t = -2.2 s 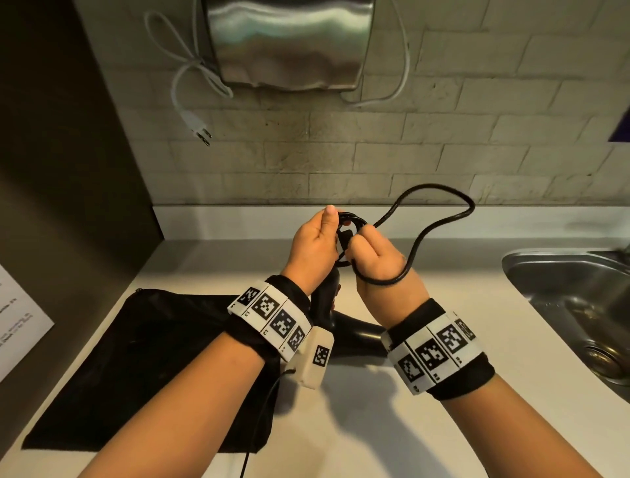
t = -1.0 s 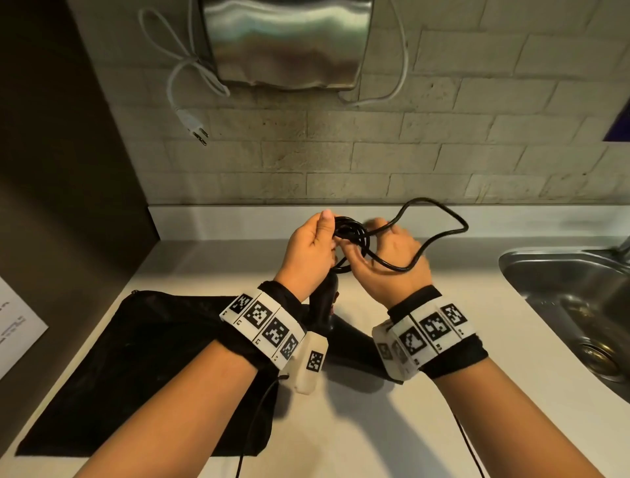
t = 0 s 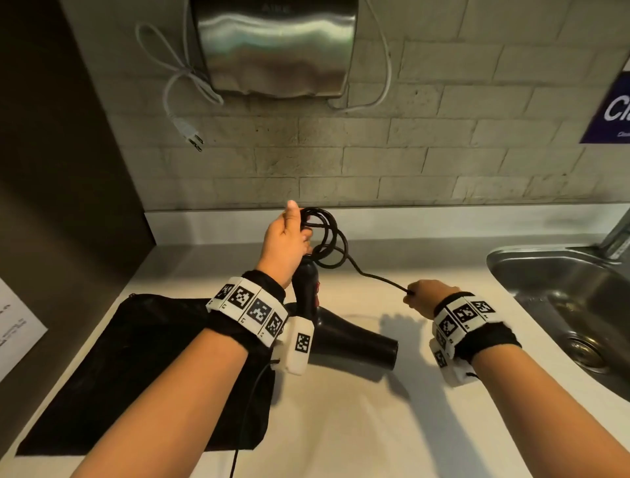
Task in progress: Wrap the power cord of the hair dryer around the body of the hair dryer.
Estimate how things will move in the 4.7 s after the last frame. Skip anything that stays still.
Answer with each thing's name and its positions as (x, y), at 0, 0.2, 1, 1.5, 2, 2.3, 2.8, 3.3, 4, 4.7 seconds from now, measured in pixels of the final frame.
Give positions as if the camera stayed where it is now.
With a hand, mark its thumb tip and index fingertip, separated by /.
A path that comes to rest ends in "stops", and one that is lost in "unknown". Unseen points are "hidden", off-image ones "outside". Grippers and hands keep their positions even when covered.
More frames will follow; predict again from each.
black hair dryer with power cord: (323, 330) (323, 332) (318, 335) (322, 330) (326, 333) (327, 333) (326, 323) (327, 328) (329, 329) (344, 341)
left hand: (293, 200)/(312, 220) (308, 204)/(316, 227) (307, 212)/(313, 232) (324, 223)/(327, 221) (331, 216)/(346, 222) (348, 221)/(357, 235) (319, 205)/(327, 221) (333, 209)/(331, 208) (332, 210)/(328, 205) (343, 216)/(351, 223)
right hand: (404, 295)/(407, 297) (365, 285)/(358, 265) (392, 276)/(388, 282) (342, 245)/(328, 248) (357, 205)/(354, 218) (362, 202)/(360, 212) (336, 251)/(337, 261) (364, 260)/(362, 252) (408, 380)/(392, 367) (415, 294)/(411, 292)

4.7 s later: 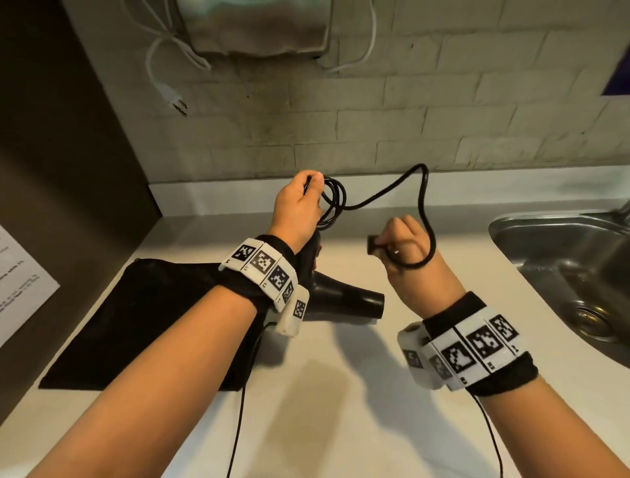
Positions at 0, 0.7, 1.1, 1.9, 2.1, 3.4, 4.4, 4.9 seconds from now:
black hair dryer with power cord: (317, 294) (320, 283) (320, 276) (311, 279) (309, 280) (311, 287) (311, 292) (313, 283)
left hand: (317, 174)/(326, 181) (321, 171)/(332, 179) (335, 176)/(343, 174) (307, 172)/(322, 186) (296, 169)/(306, 187) (309, 175)/(320, 178) (326, 182)/(327, 189) (328, 166)/(331, 186)
right hand: (386, 249)/(381, 246) (342, 215)/(339, 217) (337, 212)/(331, 212) (320, 207)/(310, 187) (330, 208)/(333, 213) (348, 213)/(342, 216) (345, 188)/(339, 199) (348, 170)/(338, 175)

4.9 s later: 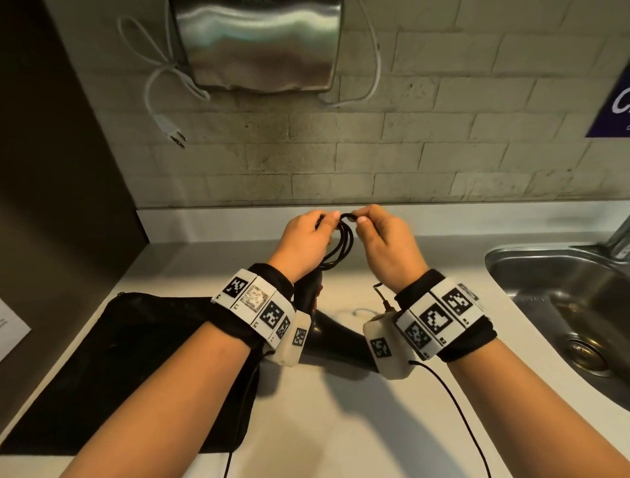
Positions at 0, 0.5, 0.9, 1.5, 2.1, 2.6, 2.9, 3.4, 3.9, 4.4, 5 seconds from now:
black hair dryer with power cord: (319, 332) (316, 330) (314, 329) (314, 326) (321, 327) (318, 325) (318, 327) (319, 331) (325, 339) (326, 343) (329, 344)
left hand: (335, 207)/(338, 227) (330, 210)/(329, 219) (312, 203)/(311, 206) (308, 202)/(310, 205) (321, 205)/(330, 215) (317, 202)/(326, 210) (320, 202)/(329, 210) (328, 208)/(337, 215) (345, 215)/(358, 222) (331, 211)/(339, 234) (338, 210)/(340, 232)
right hand: (357, 214)/(346, 218) (342, 257)/(325, 230) (400, 290)/(393, 272) (400, 322)/(398, 321) (351, 238)/(356, 236) (356, 257)/(344, 256) (347, 258)/(332, 262) (336, 258)/(331, 253) (332, 243)/(341, 203) (341, 259)/(332, 251) (342, 277)/(336, 260)

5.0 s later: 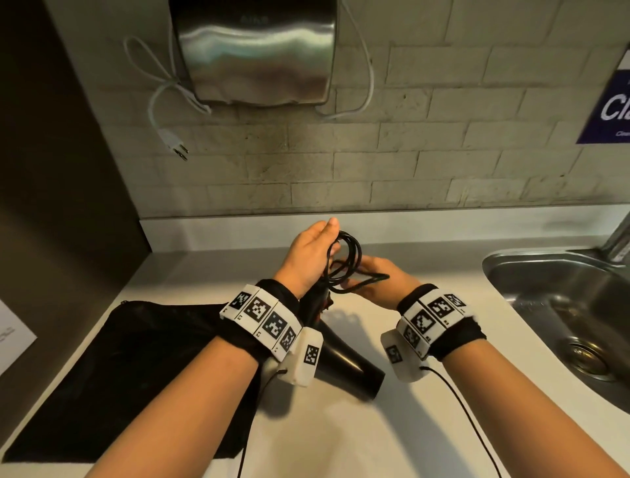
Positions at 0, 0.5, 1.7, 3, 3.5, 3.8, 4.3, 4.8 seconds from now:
black hair dryer with power cord: (328, 348) (323, 348) (320, 343) (325, 335) (312, 331) (310, 329) (314, 325) (320, 325)
left hand: (335, 217)/(337, 238) (323, 219)/(331, 238) (331, 228)/(334, 231) (320, 212)/(330, 220) (290, 207)/(301, 210) (285, 207)/(299, 209) (298, 205)/(309, 210) (321, 215)/(331, 216)
right hand: (340, 283)/(334, 266) (368, 276)/(365, 283) (337, 283)/(327, 265) (356, 262)/(347, 267) (395, 294)/(388, 303) (402, 301)/(394, 305) (346, 239)/(351, 234) (324, 249)/(317, 231)

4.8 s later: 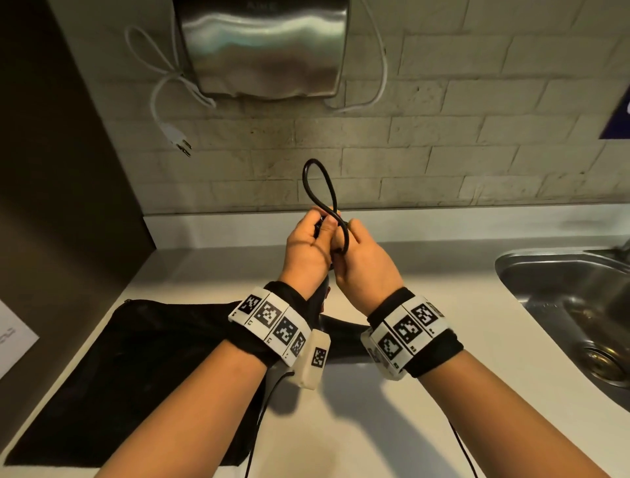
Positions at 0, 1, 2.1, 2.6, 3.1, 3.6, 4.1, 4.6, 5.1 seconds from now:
black hair dryer with power cord: (329, 331) (324, 339) (327, 345) (321, 350) (325, 343) (319, 335) stops
left hand: (331, 215)/(341, 216) (309, 211)/(326, 213) (342, 237)/(343, 226) (352, 234)/(353, 230) (339, 221)/(346, 231) (304, 207)/(309, 214) (304, 210)/(312, 219) (315, 207)/(326, 220) (322, 209)/(333, 217)
right hand: (333, 251)/(326, 232) (357, 260)/(348, 261) (332, 276)/(321, 280) (370, 209)/(366, 218) (363, 223)/(357, 234) (376, 262)/(375, 267) (406, 276)/(393, 276) (342, 244)/(344, 236) (341, 250)/(332, 240)

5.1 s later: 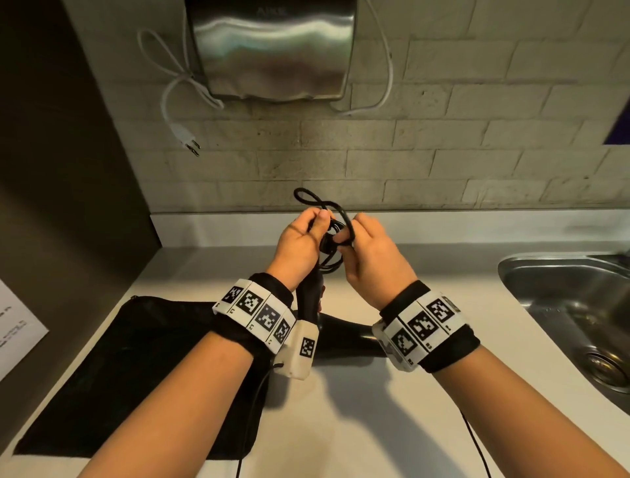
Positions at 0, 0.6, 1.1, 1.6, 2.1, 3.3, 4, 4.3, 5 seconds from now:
left hand: (327, 209)/(338, 217) (339, 219)/(353, 223) (346, 225)/(357, 224) (314, 214)/(331, 221) (338, 235)/(340, 227) (345, 219)/(348, 216) (308, 208)/(319, 209) (317, 208)/(328, 217) (330, 208)/(340, 213)
right hand: (345, 249)/(337, 239) (338, 241)/(352, 228) (339, 249)/(337, 233) (392, 263)/(394, 270) (359, 277)/(327, 248) (370, 213)/(371, 220) (391, 249)/(379, 250) (356, 230)/(356, 226) (342, 248)/(334, 240)

